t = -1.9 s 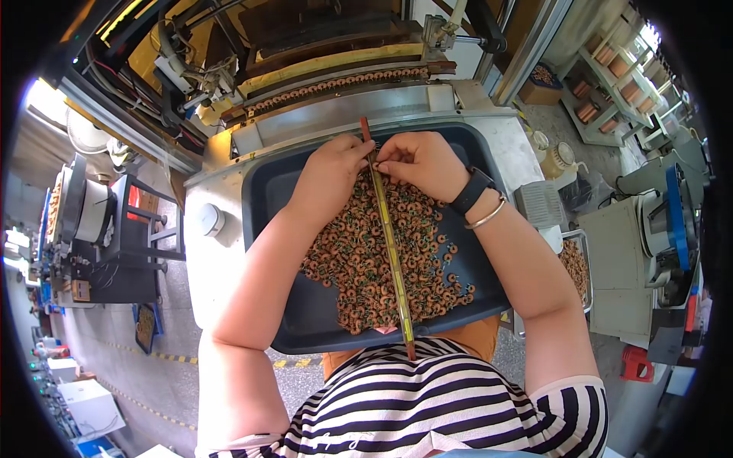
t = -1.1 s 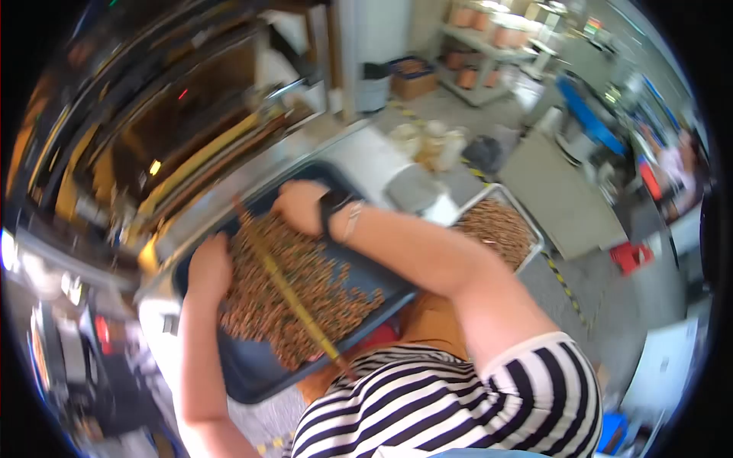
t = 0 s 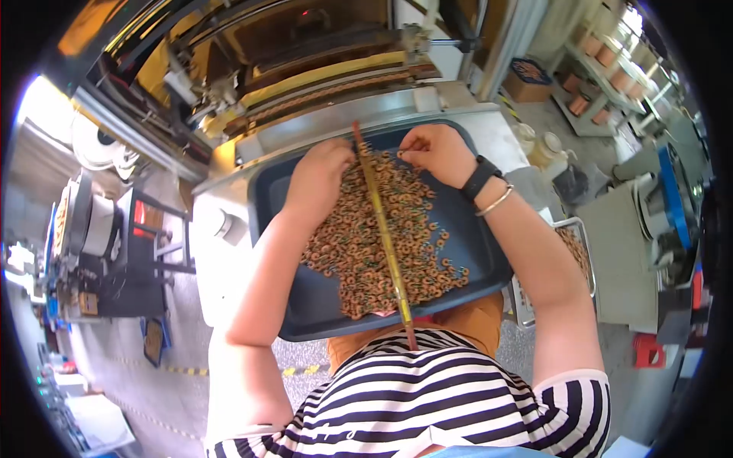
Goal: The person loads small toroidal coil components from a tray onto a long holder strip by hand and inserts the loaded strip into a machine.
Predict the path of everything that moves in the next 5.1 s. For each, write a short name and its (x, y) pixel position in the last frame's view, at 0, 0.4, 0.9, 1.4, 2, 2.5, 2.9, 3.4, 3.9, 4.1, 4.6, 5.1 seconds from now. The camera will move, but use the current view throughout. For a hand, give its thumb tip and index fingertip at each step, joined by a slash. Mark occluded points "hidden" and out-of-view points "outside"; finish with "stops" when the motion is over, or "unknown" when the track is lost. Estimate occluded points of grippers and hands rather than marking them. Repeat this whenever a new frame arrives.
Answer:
small copper toroidal coil: (401, 152) (368, 163) (370, 158) (370, 163) hidden hidden hidden hidden hidden hidden hidden hidden
small copper toroidal coil: hidden hidden hidden hidden hidden (417, 172) (414, 163) (372, 181) (370, 173) (370, 176) hidden hidden
left hand: (345, 166)/(348, 160) (348, 173)/(359, 164) (350, 163)/(351, 149) (357, 172)/(368, 150) (343, 165)/(347, 147) (328, 181)/(325, 168) (316, 188)/(315, 179) (351, 190)/(363, 180) (350, 170)/(350, 163) (364, 179)/(366, 167) (356, 183)/(363, 160) (325, 187)/(329, 174)
right hand: (404, 157)/(405, 151) (376, 168)/(376, 162) (379, 160)/(376, 146) (380, 178)/(380, 172) (394, 146)/(393, 141) (419, 172)/(426, 167) (415, 165)/(417, 162) (379, 183)/(383, 180) (378, 177)/(378, 165) (378, 182)/(379, 174) (387, 174)/(388, 168) (428, 178)/(426, 171)

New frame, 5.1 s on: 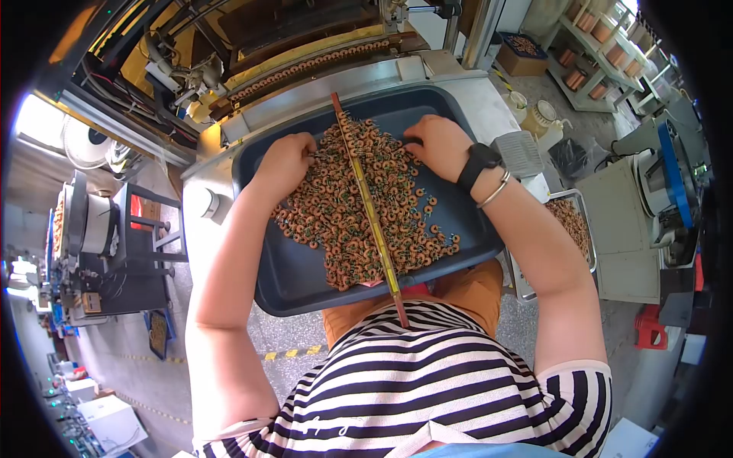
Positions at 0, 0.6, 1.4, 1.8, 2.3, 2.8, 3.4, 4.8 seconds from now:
left hand: (308, 159)/(311, 146) (328, 176)/(341, 165) (329, 165)/(333, 153) (341, 171)/(355, 144) (345, 180)/(358, 150) (302, 161)/(301, 142) (304, 155)/(303, 150) (269, 141)/(272, 133)
right hand: (412, 144)/(410, 137) (376, 160)/(380, 157) (368, 154)/(369, 143) (372, 172)/(370, 168) (368, 179)/(368, 172) (446, 181)/(447, 170) outside (544, 355)/(537, 348)

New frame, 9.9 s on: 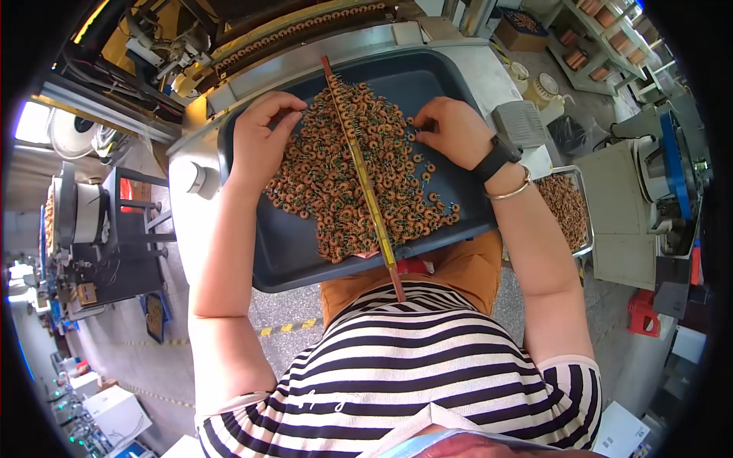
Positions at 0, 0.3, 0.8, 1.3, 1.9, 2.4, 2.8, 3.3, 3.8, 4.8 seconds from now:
small copper toroidal coil: (412, 129) (408, 125) (359, 152) (353, 135) (346, 144) hidden hidden hidden hidden hidden
left hand: (297, 114)/(300, 104) (310, 153)/(329, 138) (329, 167)/(344, 150) (327, 151)/(340, 143) (338, 147)/(339, 133) (327, 166)/(340, 154) (336, 155)/(338, 138) (341, 163)/(354, 138) (291, 135)/(296, 104) (303, 136)/(303, 121)
right hand: (425, 133)/(422, 119) (415, 134)/(414, 124) (366, 156)/(366, 153) (364, 142)/(372, 130) (358, 147)/(358, 135) (362, 151)/(361, 138) (356, 160)/(355, 138) (371, 167)/(371, 156) (394, 116)/(393, 105) (407, 112)/(406, 107)

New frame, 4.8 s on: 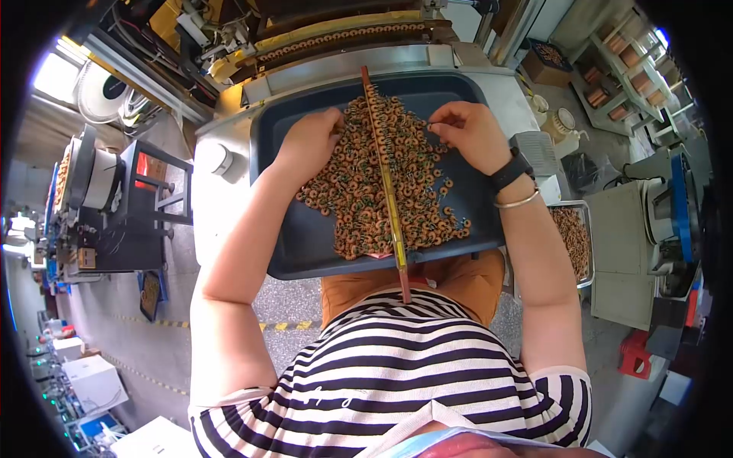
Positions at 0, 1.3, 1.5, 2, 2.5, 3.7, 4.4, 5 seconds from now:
small copper toroidal coil: (429, 126) (389, 159) (384, 164) hidden hidden hidden hidden hidden
left hand: (334, 137)/(336, 123) (366, 156)/(370, 146) (380, 167)/(383, 151) (372, 178)/(388, 149) (332, 133)/(335, 122) (365, 213)/(374, 198) (377, 195)/(391, 167) (327, 144)/(336, 114)
right hand: (434, 128)/(434, 124) (394, 171)/(399, 152) (394, 174)/(396, 161) (400, 177)/(402, 168) (427, 127)/(422, 115) (403, 208)/(403, 201) (406, 216)/(407, 205) (428, 150)/(427, 138)

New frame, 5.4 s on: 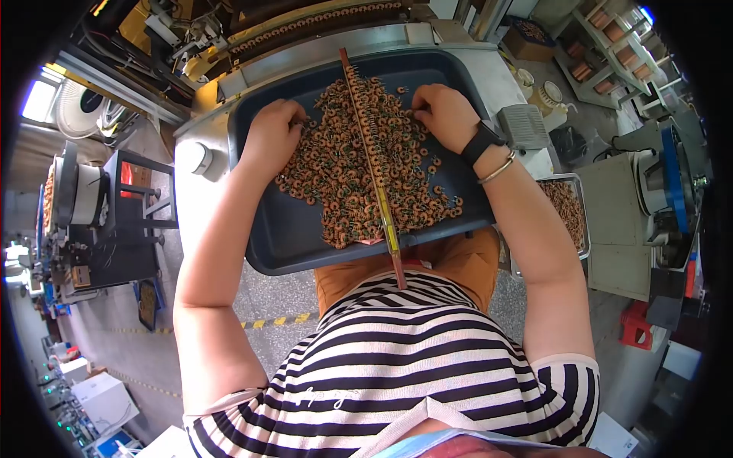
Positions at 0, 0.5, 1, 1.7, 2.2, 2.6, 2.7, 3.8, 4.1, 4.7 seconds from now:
long yellow and reddish holder strip: (374, 166) (374, 166) (375, 170) (375, 169) (394, 173) stops
left hand: (295, 124)/(301, 114) (339, 185)/(356, 171) (352, 208)/(361, 196) (371, 215)/(386, 180) (295, 138)/(302, 115) (281, 130)/(283, 122) (280, 126)/(280, 118) (277, 115)/(276, 108) (292, 124)/(295, 115) (357, 235)/(378, 220)
right hand: (419, 112)/(413, 102) (399, 206)/(397, 198) (395, 195)/(394, 182) (399, 222)/(399, 212) (428, 129)/(437, 122) (423, 127)/(423, 123) (424, 129)/(418, 118) (422, 121)/(425, 116) (418, 111)/(422, 104) (435, 214)/(434, 206)

